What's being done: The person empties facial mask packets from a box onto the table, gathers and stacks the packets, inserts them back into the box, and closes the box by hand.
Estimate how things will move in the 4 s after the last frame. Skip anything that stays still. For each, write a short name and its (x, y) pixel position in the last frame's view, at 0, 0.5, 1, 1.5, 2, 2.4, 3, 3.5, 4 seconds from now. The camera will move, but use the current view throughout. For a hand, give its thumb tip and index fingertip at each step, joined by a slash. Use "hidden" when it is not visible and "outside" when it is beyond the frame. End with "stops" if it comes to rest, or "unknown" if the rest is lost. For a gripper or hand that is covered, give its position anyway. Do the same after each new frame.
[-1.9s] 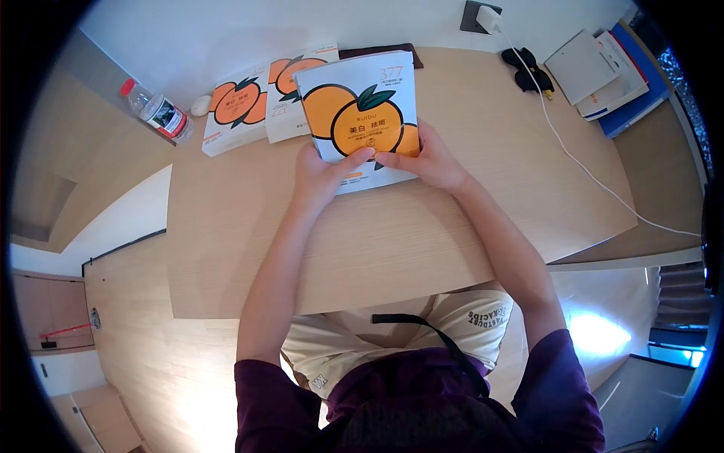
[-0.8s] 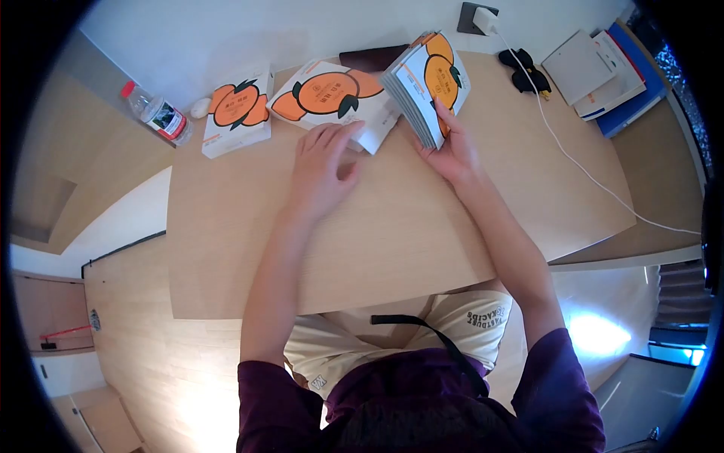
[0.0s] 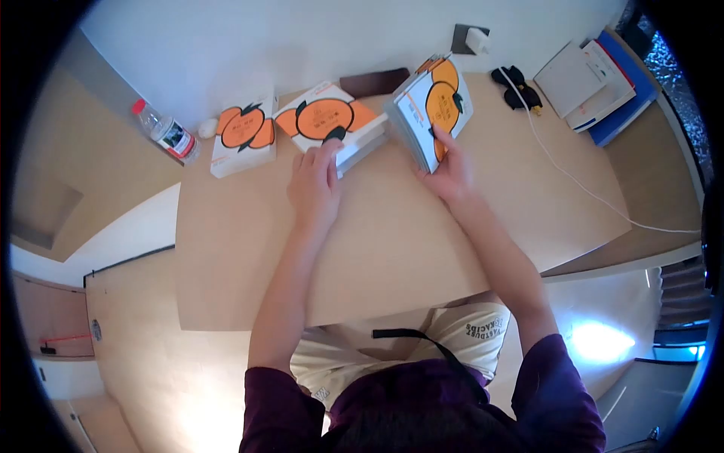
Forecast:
stack of orange-print facial mask packets: (432, 111) (432, 115) (430, 117) (411, 128) (437, 122) (435, 127) (430, 129) (442, 125) (446, 121)
white mask box with orange print: (329, 123) (332, 124) (330, 121) (320, 116) (331, 123) (332, 122) (330, 148) (339, 148) (342, 152)
left hand: (337, 163)/(336, 145) (337, 172)/(329, 140) (328, 155)/(316, 135) (324, 150)/(307, 141) (338, 162)/(328, 150) (340, 163)/(332, 147) (369, 176)/(366, 166) (388, 183)/(381, 175) (396, 182)/(391, 179)
right hand: (436, 126)/(428, 122) (439, 132)/(426, 126) (441, 131)/(426, 127) (401, 163)/(407, 145) (430, 140)/(437, 135) (420, 144)/(426, 137) (403, 151)/(400, 148) (416, 154)/(409, 148) (411, 158)/(410, 147)

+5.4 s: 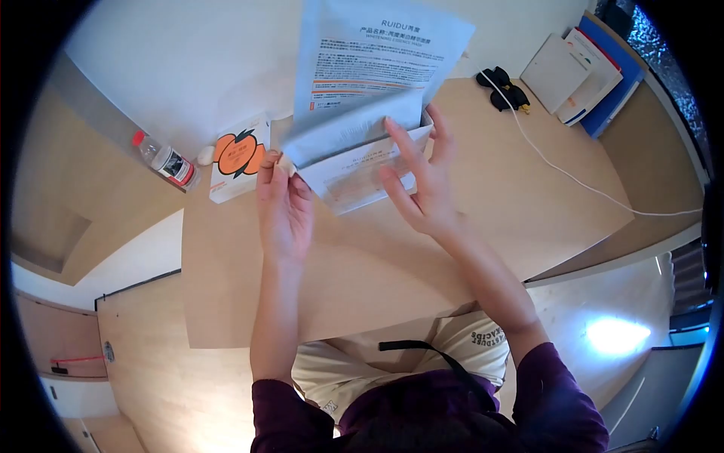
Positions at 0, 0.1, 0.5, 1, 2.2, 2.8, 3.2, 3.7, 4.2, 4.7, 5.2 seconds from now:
stack of orange-print facial mask packets: (368, 85) (369, 78) (400, 116) (441, 220) (353, 80) (353, 87) (341, 73) (357, 150) (370, 132) (362, 133) (360, 119)
white mask box with orange print: (362, 172) (361, 170) (361, 176) (376, 171) (368, 140) (359, 136) (353, 131) (355, 161) (369, 149) (364, 153) (364, 145)
left hand: (276, 172)/(272, 151) (288, 169)/(278, 147) (353, 191)/(324, 163) (359, 207)/(345, 183) (349, 191)/(332, 164) (337, 196)/(322, 165) (337, 186)/(312, 160) (339, 193)/(309, 163) (339, 199)/(315, 165) (350, 209)/(320, 171) (349, 206)/(324, 171)
right hand: (387, 169)/(386, 127) (386, 166)/(385, 125) (428, 155)/(465, 119) (465, 168)/(489, 171) (407, 147)/(406, 125) (380, 175)/(388, 141) (381, 172)/(391, 134) (387, 177)/(397, 131) (390, 178)/(394, 142) (396, 178)/(396, 142) (402, 173)/(400, 145)

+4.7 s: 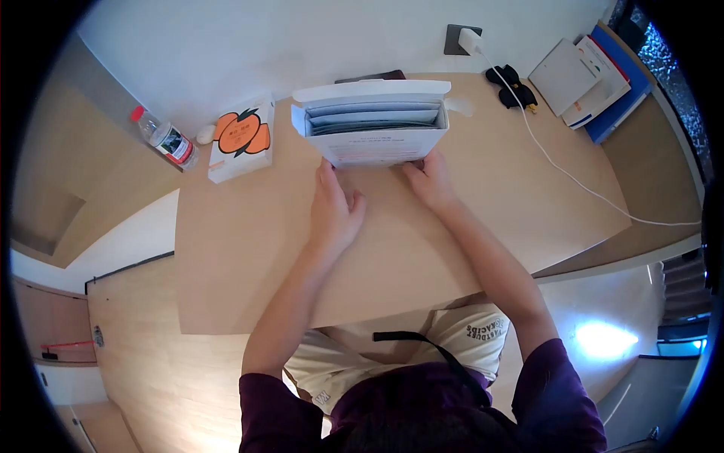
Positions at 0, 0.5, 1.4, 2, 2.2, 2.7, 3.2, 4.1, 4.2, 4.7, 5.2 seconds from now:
stack of orange-print facial mask packets: (373, 118) (372, 103) (378, 144) (383, 180) (383, 181) (367, 157) (373, 146) hidden hidden hidden hidden
white mask box with orange print: (373, 138) (375, 130) (379, 123) (367, 175) (367, 176) (361, 157) (373, 151) (373, 157) (373, 159) (373, 158) (368, 147)
left hand: (356, 194)/(327, 153) (354, 191)/(332, 154) (346, 186)/(331, 151) (347, 192)/(358, 173) (344, 193)/(356, 174) (346, 173)/(320, 156) (338, 179)/(312, 166) (341, 179)/(334, 173) (343, 181)/(334, 176) (331, 179)/(327, 166) (333, 172)/(330, 147)
right hand: (404, 165)/(407, 129) (411, 160)/(411, 133) (407, 165)/(413, 136) (398, 184)/(397, 152) (398, 184)/(397, 152) (401, 176)/(416, 137) (423, 160)/(452, 137) (441, 163)/(439, 140) (441, 161)/(437, 145) (430, 162)/(427, 156) (411, 158)/(421, 134)

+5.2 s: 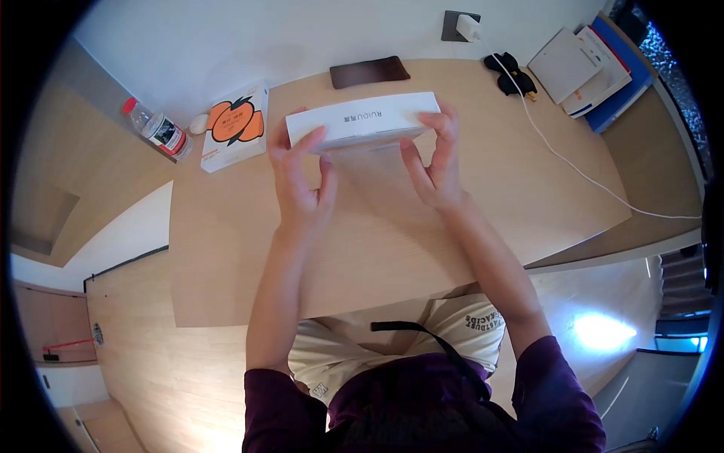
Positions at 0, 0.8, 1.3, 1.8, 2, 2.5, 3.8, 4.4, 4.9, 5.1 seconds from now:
white mask box with orange print: (362, 127) (353, 126) (346, 126) (298, 95) (228, 99) (203, 125) (319, 108) (351, 120) (340, 135) (339, 135)
white mask box with orange print: (234, 127) (234, 127) (234, 127) (234, 127) (234, 127) (252, 141) (317, 149) (363, 162) (349, 174) (309, 95)
left hand: (326, 156)/(323, 128) (344, 161)/(318, 134) (346, 180)/(310, 129) (312, 148)/(265, 104) (242, 146)/(198, 128) (207, 148)/(186, 159) (293, 159)/(287, 133) (289, 147)/(304, 159) (281, 146)/(276, 150) (300, 153)/(299, 143)
right hand: (407, 141)/(418, 115) (391, 156)/(402, 135) (378, 169)/(389, 123) (347, 144)/(371, 92) (276, 140)/(293, 88) (266, 169)/(264, 131) (434, 94)/(439, 82) (414, 107)/(397, 96) (390, 119)/(385, 108) (389, 133)/(387, 108)

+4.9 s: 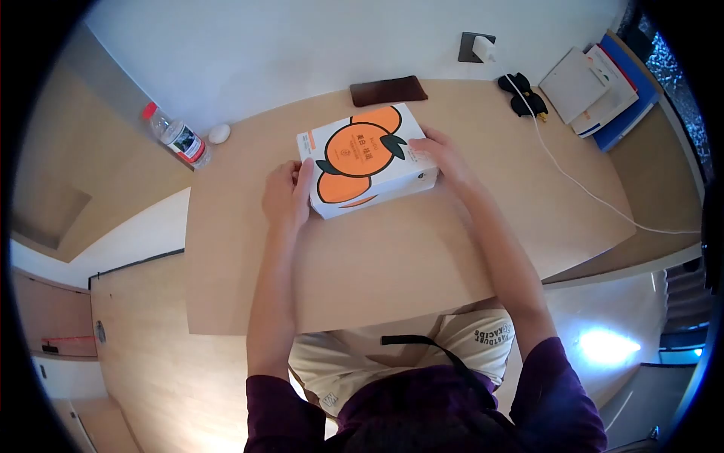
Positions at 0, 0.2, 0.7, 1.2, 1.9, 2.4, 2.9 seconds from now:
white mask box with orange print: (365, 155) (365, 155) (369, 156) (364, 162) (348, 169) stops
white mask box with orange print: (379, 196) (346, 120) stops
left hand: (305, 162)/(299, 165) (325, 170)/(322, 160) (353, 183)/(314, 139) (340, 181)/(312, 145) (325, 193)/(310, 157) (316, 193)/(301, 157) (316, 192)/(297, 156)
right hand: (412, 142)/(406, 129) (411, 155)/(408, 130) (407, 147)/(427, 109) (446, 125)/(434, 125) (410, 153)/(411, 130) (426, 147)/(419, 125) (418, 162)/(412, 136)

